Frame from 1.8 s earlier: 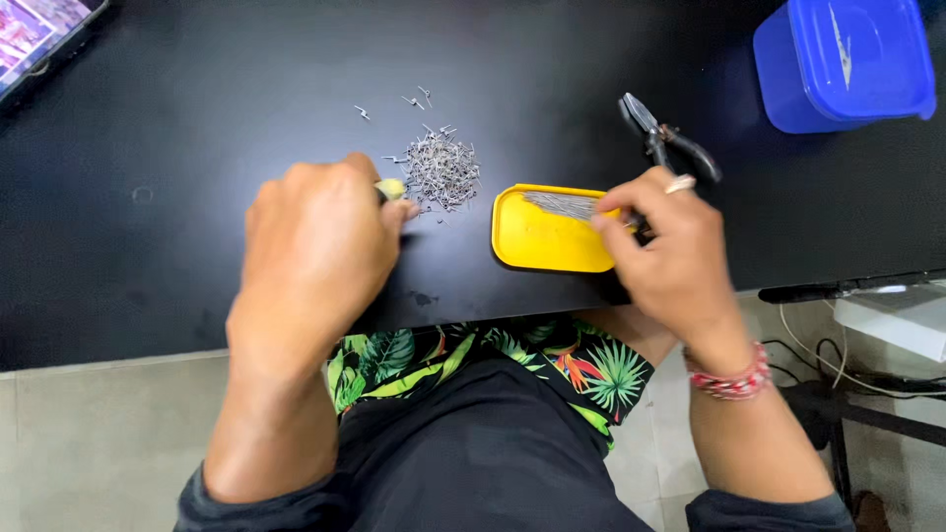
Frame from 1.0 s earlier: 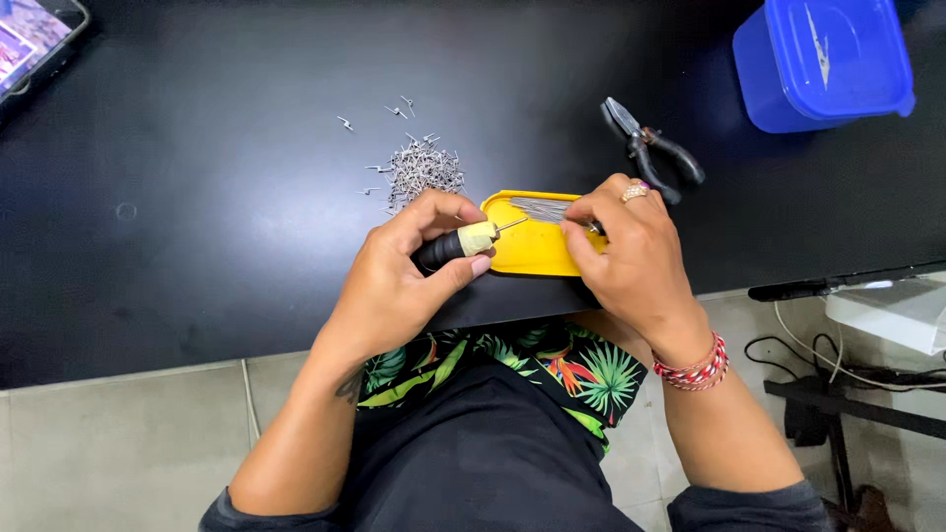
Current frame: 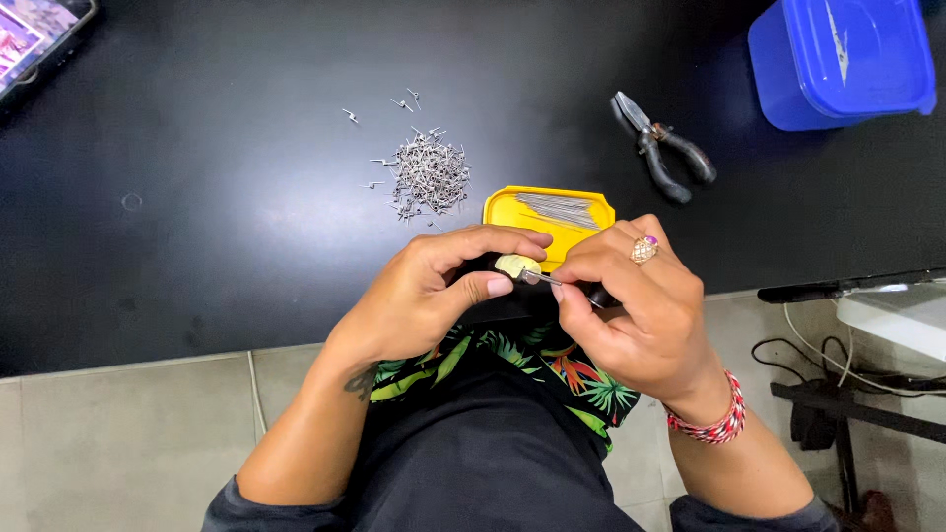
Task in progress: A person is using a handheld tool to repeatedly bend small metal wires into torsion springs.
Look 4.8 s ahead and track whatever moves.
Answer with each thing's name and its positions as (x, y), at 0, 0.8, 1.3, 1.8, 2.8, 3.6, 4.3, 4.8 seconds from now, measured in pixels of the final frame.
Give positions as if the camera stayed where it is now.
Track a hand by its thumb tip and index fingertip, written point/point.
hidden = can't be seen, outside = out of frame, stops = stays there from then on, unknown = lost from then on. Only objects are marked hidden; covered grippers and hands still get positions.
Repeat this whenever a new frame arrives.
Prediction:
black mandrel tool with yellow tape and metal pin: (507, 266) (487, 260) (510, 276) (523, 278) (526, 258) (390, 196) (460, 226) (509, 261)
black cylindrical winding tool: (602, 296) (578, 254) (560, 271) (571, 274) (567, 251) (601, 237) (603, 225) (606, 293)
thin metal wire: (545, 278) (520, 258) (534, 293) (540, 295) (539, 254) hidden hidden hidden
left hand: (510, 276)/(541, 252) (496, 269)/(513, 247) (517, 288)/(527, 270) (517, 279)/(552, 258) (512, 258)/(547, 238) (415, 214)/(367, 206) (487, 233)/(481, 208) (516, 272)/(548, 248)
right hand: (568, 272)/(567, 285) (583, 271)/(582, 246) (559, 275)/(565, 257) (584, 238)/(575, 319) (554, 268)/(569, 228) (559, 255)/(579, 232) (581, 213)/(584, 217) (581, 268)/(588, 286)

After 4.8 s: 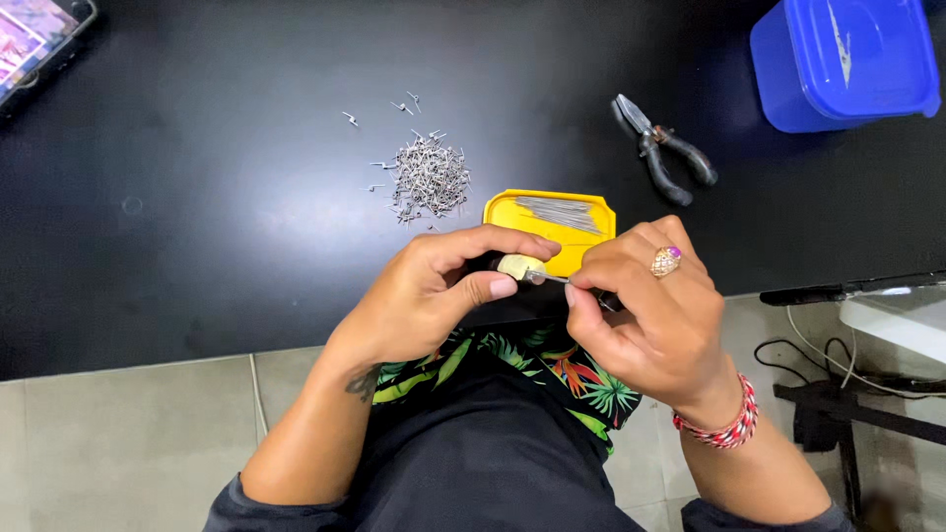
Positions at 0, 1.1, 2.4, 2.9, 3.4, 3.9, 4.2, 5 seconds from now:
black mandrel tool with yellow tape and metal pin: (508, 266) (498, 266) (511, 266) (523, 269) (525, 261) (524, 254) (500, 236) (450, 213)
black cylindrical winding tool: (606, 299) (578, 293) (562, 261) (565, 267) (566, 261) (577, 248) (628, 222) (607, 232)
thin metal wire: (553, 278) (532, 266) (536, 286) (535, 285) (538, 261) (544, 249) (543, 228) hidden
left hand: (515, 277)/(547, 252) (516, 277)/(535, 254) (523, 280)/(514, 256) (516, 270)/(541, 263) (512, 258)/(536, 251) (518, 249)/(539, 240) (520, 250)/(508, 222) (477, 226)/(469, 201)
right hand: (581, 273)/(587, 291) (554, 280)/(548, 269) (565, 281)/(567, 246) (561, 289)/(573, 246) (559, 275)/(576, 247) (562, 263)/(575, 236) (607, 243)/(617, 207) (580, 216)/(584, 220)

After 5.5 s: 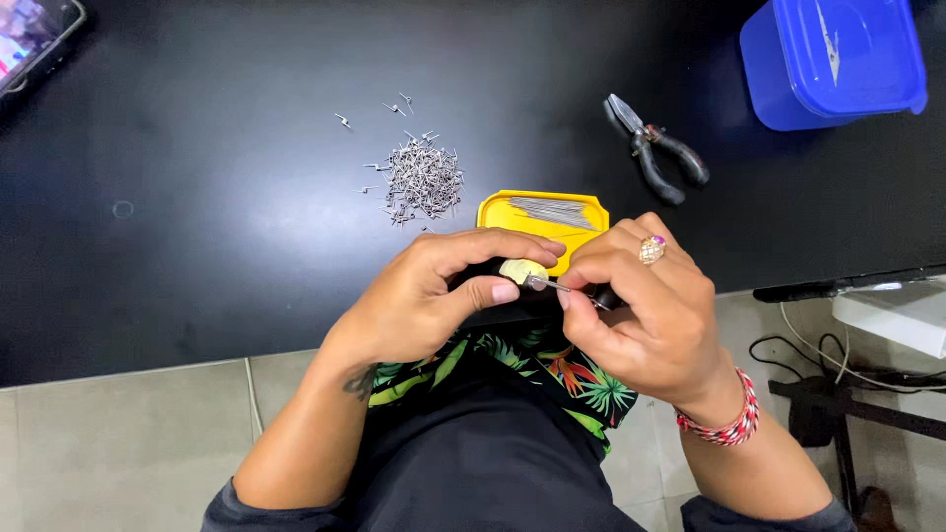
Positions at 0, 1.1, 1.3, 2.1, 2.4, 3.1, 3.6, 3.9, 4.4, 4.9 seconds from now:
black mandrel tool with yellow tape and metal pin: (511, 270) (503, 258) (507, 262) (530, 269) (526, 263) (533, 258) (502, 238) (400, 187) (444, 225) (509, 276)
black cylindrical winding tool: (606, 297) (581, 253) (586, 245) (567, 265) (567, 260) (571, 254) (631, 219) (617, 231) (608, 233) (604, 304)
thin metal wire: (550, 284) (529, 263) (535, 268) (545, 267) (541, 261) (549, 254) (544, 230) hidden hidden hidden
thin metal wire: hidden hidden hidden hidden hidden hidden hidden hidden (556, 223) (546, 288)
left hand: (517, 284)/(556, 260) (509, 271)/(524, 250) (513, 276)/(525, 259) (515, 282)/(535, 242) (514, 264)/(540, 254) (513, 260)/(558, 243) (525, 253)/(519, 224) (436, 199)/(388, 206) (477, 250)/(456, 194) (514, 287)/(550, 266)
right hand: (568, 280)/(574, 289) (581, 260)/(577, 244) (588, 250)/(573, 259) (575, 253)/(570, 275) (573, 271)/(581, 259) (593, 231)/(597, 296) (603, 243)/(610, 201) (583, 232)/(583, 213) (578, 220)/(578, 228) (569, 283)/(569, 294)

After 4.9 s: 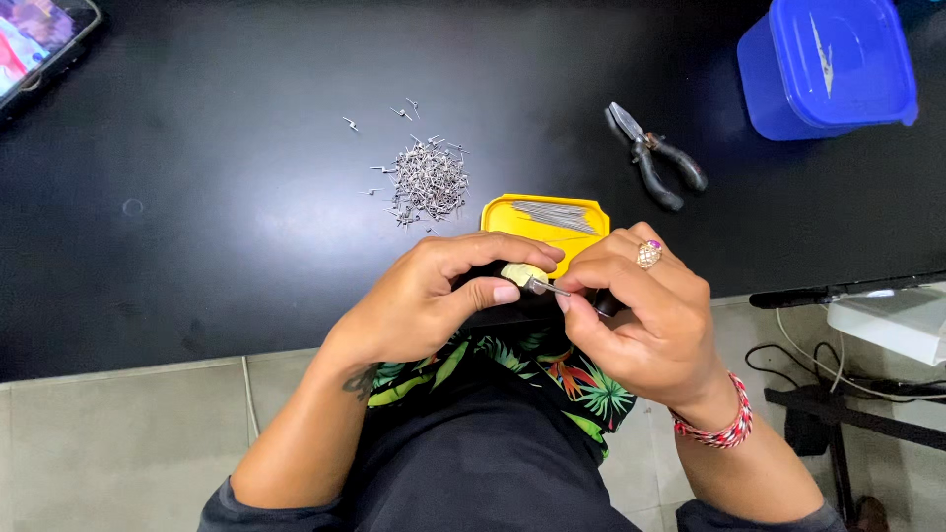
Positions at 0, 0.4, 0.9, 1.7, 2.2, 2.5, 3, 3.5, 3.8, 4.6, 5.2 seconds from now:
black mandrel tool with yellow tape and metal pin: (514, 275) (513, 270) (491, 260) (510, 271) (510, 266) (512, 266) (523, 262) (522, 255) (526, 257) (388, 186) (474, 228)
black cylindrical winding tool: (606, 303) (607, 305) (574, 256) (560, 268) (561, 261) (563, 259) (565, 257) (570, 251) (570, 252) (602, 242) (601, 242)
thin metal wire: (550, 287) (544, 277) (525, 261) (536, 294) (539, 289) (536, 264) (540, 259) (541, 253) (543, 253) hidden hidden
left hand: (519, 286)/(554, 266) (519, 287)/(554, 265) (499, 271)/(518, 249) (518, 283)/(524, 266) (528, 289)/(516, 256) (517, 291)/(517, 260) (518, 270)/(537, 259) (518, 259)/(538, 251) (520, 256)/(547, 245) (414, 201)/(356, 213) (497, 258)/(489, 209)
right hand: (573, 283)/(572, 293) (558, 283)/(553, 291) (579, 277)/(574, 252) (562, 277)/(574, 253) (563, 275)/(564, 243) (563, 272)/(564, 241) (574, 265)/(578, 248) (562, 267)/(576, 238) (553, 268)/(573, 227) (580, 226)/(573, 224) (576, 222)/(574, 225)

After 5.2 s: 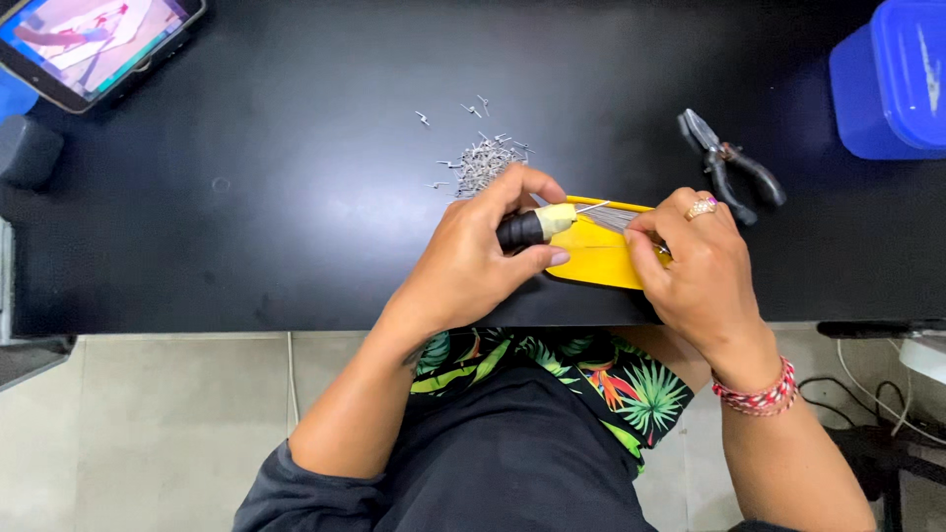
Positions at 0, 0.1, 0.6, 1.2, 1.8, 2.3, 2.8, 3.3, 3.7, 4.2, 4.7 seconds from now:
black mandrel tool with yellow tape and metal pin: (538, 225) (541, 224) (586, 262) (580, 269) (580, 267) (591, 270) (592, 266) (607, 275) (603, 261) (602, 262) (578, 238)
black cylindrical winding tool: (664, 248) (670, 247) (698, 304) (683, 308) (668, 272) (643, 274) (644, 269) (648, 277) (640, 264) (640, 264) (691, 233)
thin metal wire: hidden hidden (630, 282) (623, 273) (611, 274) (616, 298) (616, 298) (625, 275) (619, 267) (616, 261) (622, 236)
left hand: (558, 256)/(555, 207) (556, 255)/(555, 207) (592, 277)/(625, 250) (604, 292)/(605, 258) (594, 284)/(610, 267) (591, 286)/(607, 264) (599, 286)/(596, 256) (591, 281)/(638, 254) (590, 270)/(609, 243) (591, 254)/(631, 246) (595, 261)/(600, 220)
right hand: (639, 226)/(636, 230) (646, 222)/(640, 226) (657, 271)/(662, 286) (622, 286)/(617, 288) (650, 281)/(654, 257) (638, 295)/(653, 257) (639, 288)/(652, 257) (670, 243)/(666, 317) (655, 250)/(658, 280) (661, 238)/(666, 321) (667, 252)/(674, 215)

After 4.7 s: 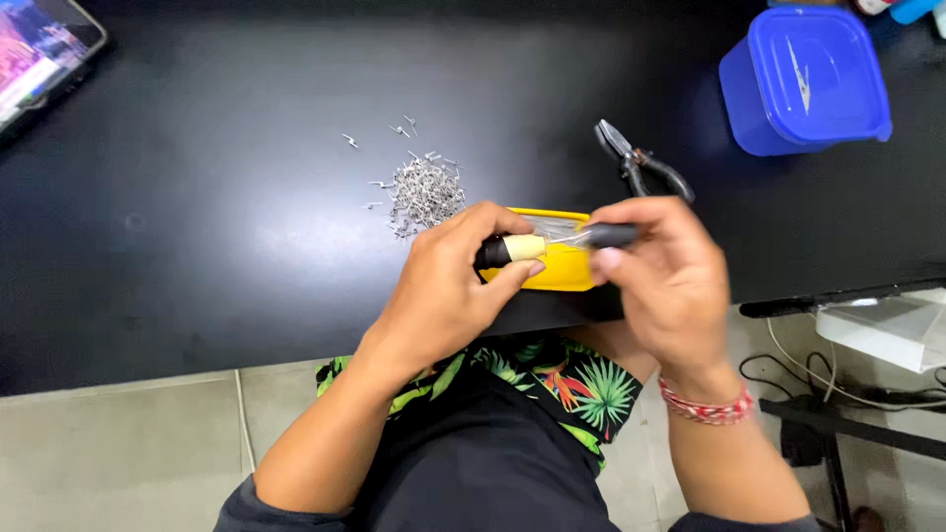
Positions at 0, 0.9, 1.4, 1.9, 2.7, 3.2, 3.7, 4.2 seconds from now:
black mandrel tool with yellow tape and metal pin: (510, 248) (482, 244) (523, 280) (505, 271) (509, 272) (515, 275) (519, 265) (531, 268)
black cylindrical winding tool: (612, 235) (614, 254) (614, 311) (590, 307) (576, 262) (562, 269) stops
thin metal wire: hidden (560, 238) (558, 295) (541, 273) (536, 277) (537, 273) (536, 264) (547, 263)
left hand: (529, 269)/(528, 230) (497, 261)/(496, 225) (527, 290)/(560, 265) (529, 286)/(542, 262) (519, 284)/(527, 269) (518, 290)/(527, 269) (513, 270)/(525, 256) (518, 270)/(550, 238)
right hand: (593, 255)/(596, 220) (584, 236)/(584, 243) (565, 295)/(566, 295) (554, 283)/(548, 276) (581, 263)/(562, 273) (562, 289)/(568, 257) (558, 274)/(569, 248) (579, 247)/(585, 294)

